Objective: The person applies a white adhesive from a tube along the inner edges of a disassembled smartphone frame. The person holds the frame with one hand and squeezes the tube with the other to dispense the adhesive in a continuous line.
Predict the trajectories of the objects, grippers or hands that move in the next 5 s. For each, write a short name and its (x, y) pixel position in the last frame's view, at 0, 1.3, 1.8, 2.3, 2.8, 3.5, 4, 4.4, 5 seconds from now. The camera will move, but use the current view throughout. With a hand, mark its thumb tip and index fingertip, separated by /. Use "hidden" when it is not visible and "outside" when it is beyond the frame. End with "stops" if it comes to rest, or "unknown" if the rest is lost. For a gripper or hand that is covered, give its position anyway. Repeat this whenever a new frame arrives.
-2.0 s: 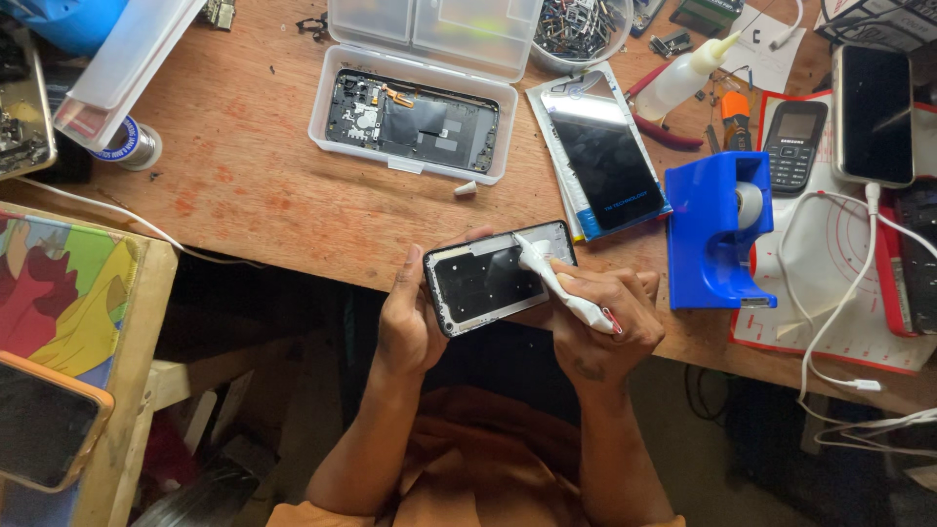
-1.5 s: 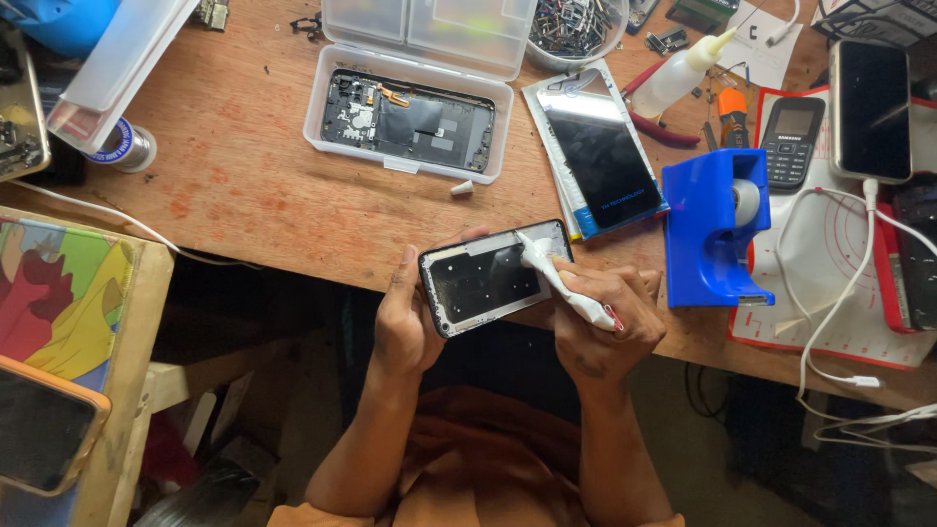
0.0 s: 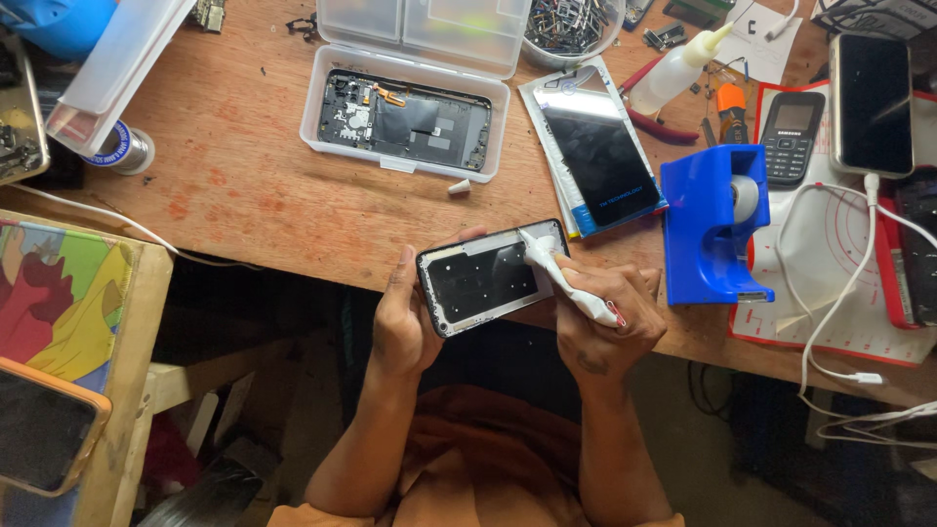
smartphone frame: (492, 277) (490, 277) (489, 278) (468, 279) stops
white adhesive tube with red lettering: (570, 285) (575, 285) (575, 284) (595, 284) (567, 283) (565, 282) (561, 286) (572, 282) (572, 281)
left hand: (406, 248)/(475, 232) (404, 248)/(476, 236) (403, 248)/(475, 235) (364, 248)/(441, 233) (365, 251)/(440, 236) (371, 253)/(444, 237) (370, 257)/(446, 242) stops
right hand: (563, 281)/(562, 273) (567, 275)/(572, 270) (572, 276)/(575, 268) (576, 265)/(582, 264) (552, 273)/(555, 265) (553, 272)/(557, 262) (551, 276)/(555, 268) (562, 272)/(563, 262) (559, 270)/(564, 265)

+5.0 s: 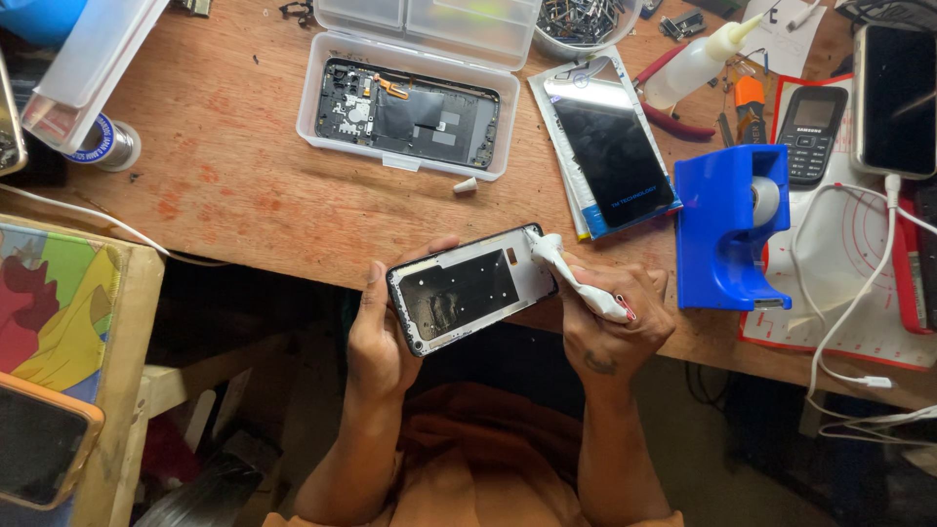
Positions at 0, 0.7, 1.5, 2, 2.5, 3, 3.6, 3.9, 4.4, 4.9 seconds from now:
white adhesive tube with red lettering: (578, 284) (576, 283) (580, 275) (587, 272) (587, 272) (573, 275) (613, 274) (664, 284) (586, 277) (554, 259)
left hand: (371, 263)/(447, 246) (371, 265)/(447, 243) (371, 270)/(444, 245) (375, 272)/(442, 244) (375, 270)/(444, 244) (372, 270)/(443, 245) (365, 268)/(437, 244) (350, 264)/(423, 240) (378, 323)/(424, 272) (395, 337)/(434, 286)
right hand: (564, 273)/(571, 268) (569, 276)/(571, 268) (566, 264)/(572, 258) (571, 261)/(578, 255) (571, 264)/(576, 255) (562, 275)/(567, 260) (591, 252)/(609, 261) (633, 262)/(657, 279) (554, 255)/(578, 263) (528, 253)/(545, 247)

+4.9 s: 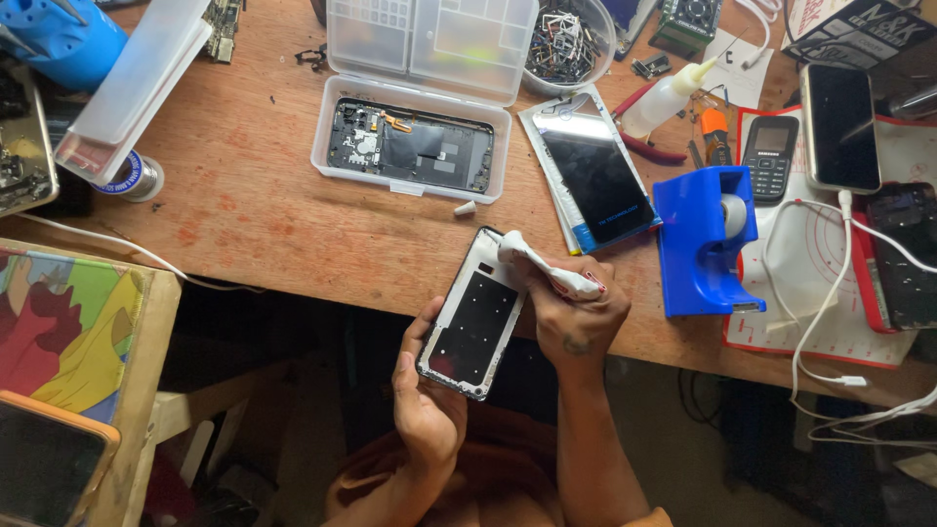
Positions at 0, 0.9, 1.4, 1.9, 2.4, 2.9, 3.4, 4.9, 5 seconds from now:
smartphone frame: (474, 313) (475, 315) (476, 315) (476, 315) (472, 318) (452, 299) (457, 308) stops
white adhesive tube with red lettering: (550, 271) (542, 263) (543, 263) (544, 260) (635, 260) (626, 272) (508, 249) (416, 251) (365, 237)
left hand: (403, 351)/(438, 302) (408, 357)/(440, 305) (408, 357)/(440, 305) (411, 359)/(441, 307) (385, 340)/(429, 300) (362, 257)/(385, 232) (325, 243)/(370, 213) (407, 240)/(411, 228) (352, 237)/(362, 231)
right hand: (526, 267)/(542, 261) (516, 264)/(531, 260) (519, 264)/(535, 258) (521, 260)/(535, 258) (622, 272)/(638, 258) (660, 285)/(641, 235) (536, 261)/(544, 232) (511, 247)/(515, 230) (563, 211)/(565, 199)

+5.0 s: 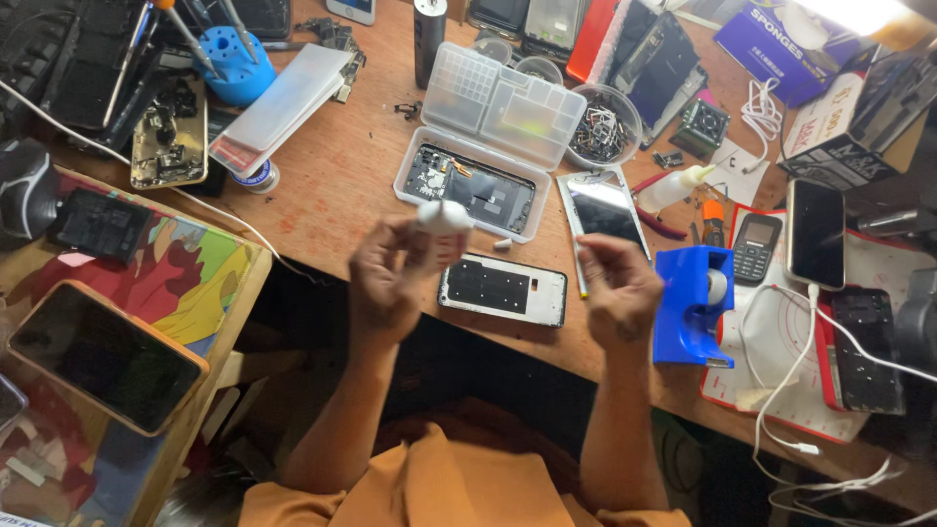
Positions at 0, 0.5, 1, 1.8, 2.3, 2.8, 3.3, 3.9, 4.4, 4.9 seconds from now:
white adhesive tube with red lettering: (438, 239) (443, 246) (458, 256) (473, 263) (474, 262) (480, 265) (472, 265) (398, 227) (348, 187) (357, 187)
small white tube cap: (502, 244) hidden hidden (538, 233) (538, 237) (519, 248) (510, 250) (414, 183) (351, 139) (354, 140)
left hand: (431, 236)/(435, 234) (433, 233)/(436, 228) (454, 245)/(454, 232) (462, 257)/(468, 236) (462, 254)/(467, 235) (461, 265)/(478, 238) (457, 260)/(467, 238) (379, 235)/(390, 200) (330, 170)/(324, 152) (346, 185)/(338, 159)
right hand: (581, 247)/(584, 238) (513, 252)/(496, 247) (543, 228)/(548, 204) (542, 235)/(545, 220) (538, 242)/(547, 228) (518, 247)/(524, 242) (511, 240)/(512, 242) (515, 229)/(522, 201) (637, 241)/(652, 219) (611, 248)/(634, 221)

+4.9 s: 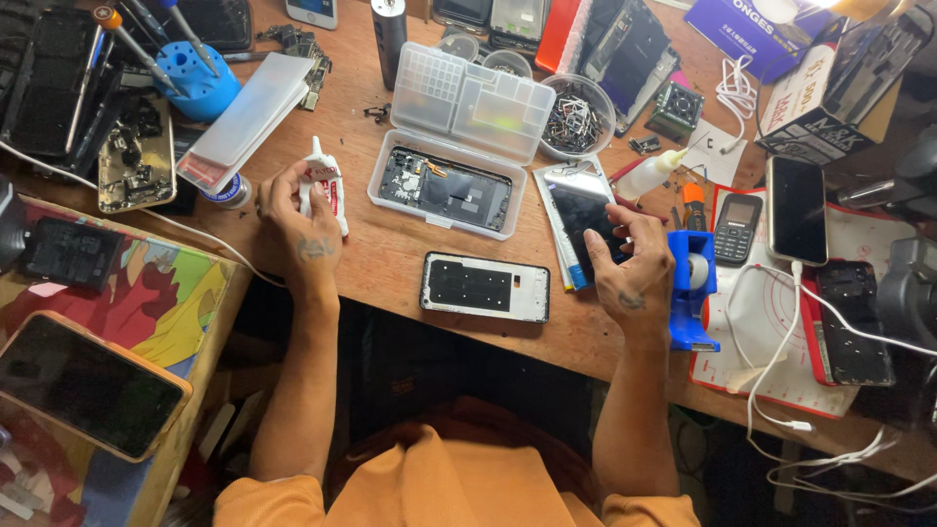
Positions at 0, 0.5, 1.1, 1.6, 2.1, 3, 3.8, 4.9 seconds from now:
white adhesive tube with red lettering: (324, 192) (298, 215) stops
small white tube cap: (316, 145) (285, 163) stops
left hand: (316, 191)/(306, 165) (352, 249)/(347, 236) (370, 254)/(368, 247) (376, 255)/(374, 248) (387, 259)/(384, 250) (389, 263)/(389, 271) (338, 252)/(342, 256) (370, 250)/(375, 251)
right hand: (587, 235)/(608, 207) (509, 239)/(520, 207) (514, 240)/(519, 230) (508, 251)/(511, 240) (503, 253)/(507, 240) (498, 246)/(505, 229) (489, 254)/(497, 235) (489, 264)/(498, 246)

